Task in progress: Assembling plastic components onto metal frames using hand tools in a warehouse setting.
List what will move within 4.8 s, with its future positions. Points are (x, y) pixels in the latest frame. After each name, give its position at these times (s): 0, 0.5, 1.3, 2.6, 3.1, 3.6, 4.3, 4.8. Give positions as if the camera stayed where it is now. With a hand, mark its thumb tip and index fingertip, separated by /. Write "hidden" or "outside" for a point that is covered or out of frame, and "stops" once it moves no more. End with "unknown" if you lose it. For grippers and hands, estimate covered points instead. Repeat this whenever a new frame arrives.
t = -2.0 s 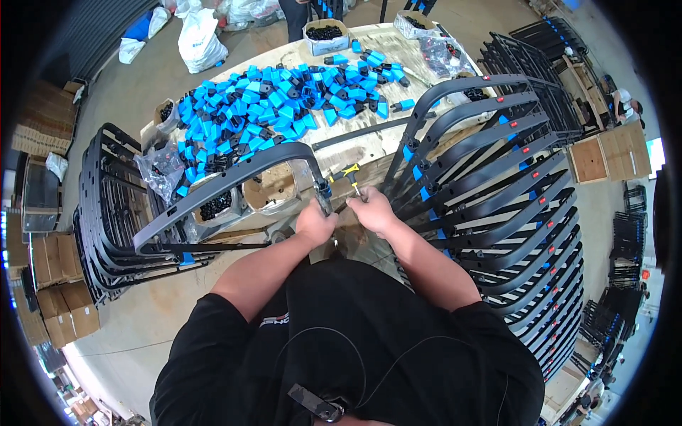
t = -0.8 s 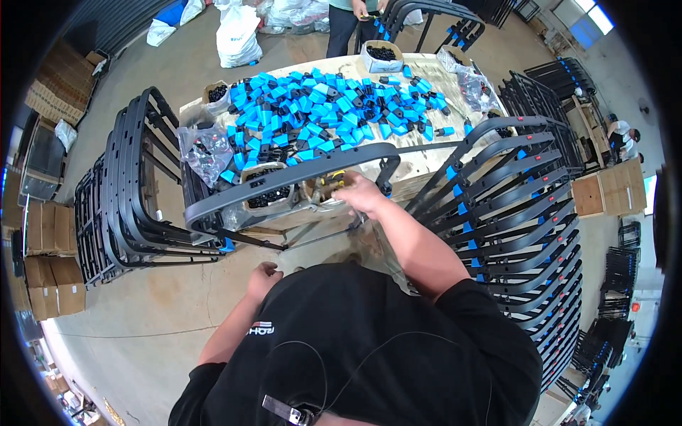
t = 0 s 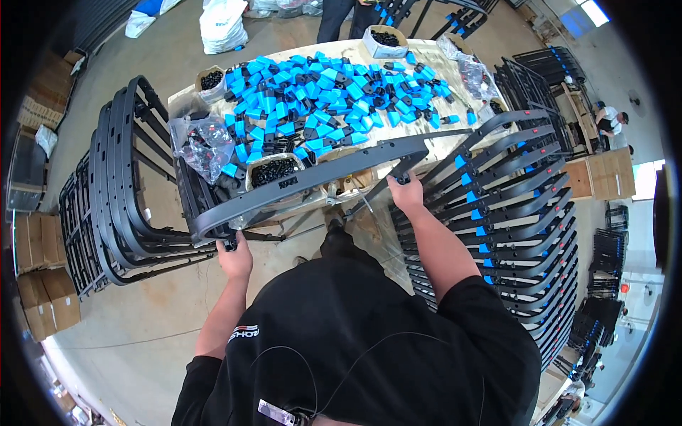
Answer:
dark grey U-shaped metal frame: (309, 179) (312, 190) (313, 190) (310, 178) (307, 163) stops
yellow and black T-handle hex key: (347, 174) (346, 177) (346, 177) (346, 177) (346, 177) (366, 221) (411, 209) (410, 176)
silver ratchet wrench: (331, 192) (331, 192) (331, 192) (331, 192) (331, 192) (340, 194) (392, 211) (390, 204)
left hand: (240, 234)/(229, 233) (244, 260)/(241, 272) (243, 249)/(239, 258) (249, 239)/(240, 235) (296, 232)/(288, 236) (318, 203)/(318, 209) (379, 231)/(378, 226) (387, 205)/(376, 201)
right hand: (390, 176)/(397, 177) (395, 195)/(406, 198) (399, 186)/(406, 196) (392, 185)/(403, 178) (366, 201)/(365, 214) (394, 237)/(389, 240) (416, 217)/(419, 206) (420, 172)/(417, 179)

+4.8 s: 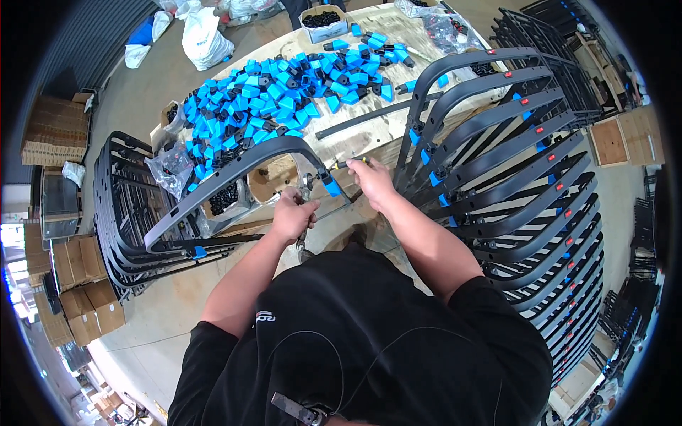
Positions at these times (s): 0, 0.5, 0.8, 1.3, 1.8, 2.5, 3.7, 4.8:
yellow and black T-handle hex key: (350, 164) (338, 164) (342, 161) (343, 162) (344, 161) (304, 197) (269, 201) (274, 163)
silver ratchet wrench: (304, 204) (322, 209) (328, 206) (328, 210) (315, 205) (257, 200) (231, 265) hidden
left hand: (317, 202)/(309, 199) (330, 199)/(326, 188) (334, 199)/(330, 189) (330, 202)/(325, 210) (327, 202)/(317, 204) (271, 218)/(265, 206) (242, 268)/(245, 262) (234, 272)/(237, 268)
right hand: (350, 159)/(352, 167) (347, 151)/(345, 164) (338, 160)/(339, 171) (335, 163)/(343, 174) (342, 159)/(342, 171) (306, 211)/(305, 208) (267, 206)/(269, 192) (247, 198)/(254, 184)

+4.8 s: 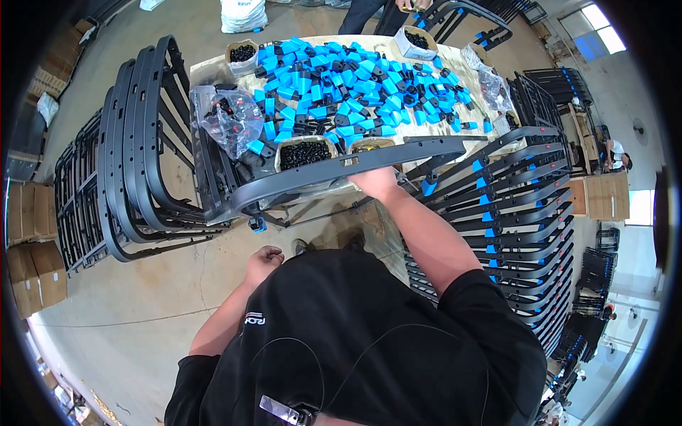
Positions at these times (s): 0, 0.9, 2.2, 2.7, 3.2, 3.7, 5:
dark grey U-shaped metal frame: (341, 168) (343, 162) (343, 170) (336, 164) (320, 171) (335, 173) (335, 173)
left hand: (281, 256)/(281, 252) (262, 219)/(252, 219) (249, 221)/(245, 226) (254, 220)/(245, 224) (260, 233)/(242, 223) (218, 138)/(216, 132) (297, 143)/(293, 127)
right hand: (345, 175)/(353, 164) (420, 185)/(430, 184) (410, 197)/(413, 173) (414, 191)/(420, 168) (360, 67)/(356, 52) (325, 122)/(327, 120) (320, 115)/(323, 113)

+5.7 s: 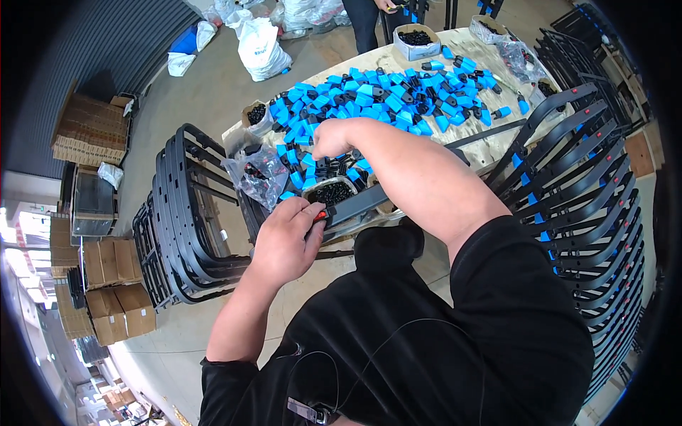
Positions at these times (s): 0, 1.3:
left hand: (319, 226)/(321, 208) (286, 249)/(273, 246)

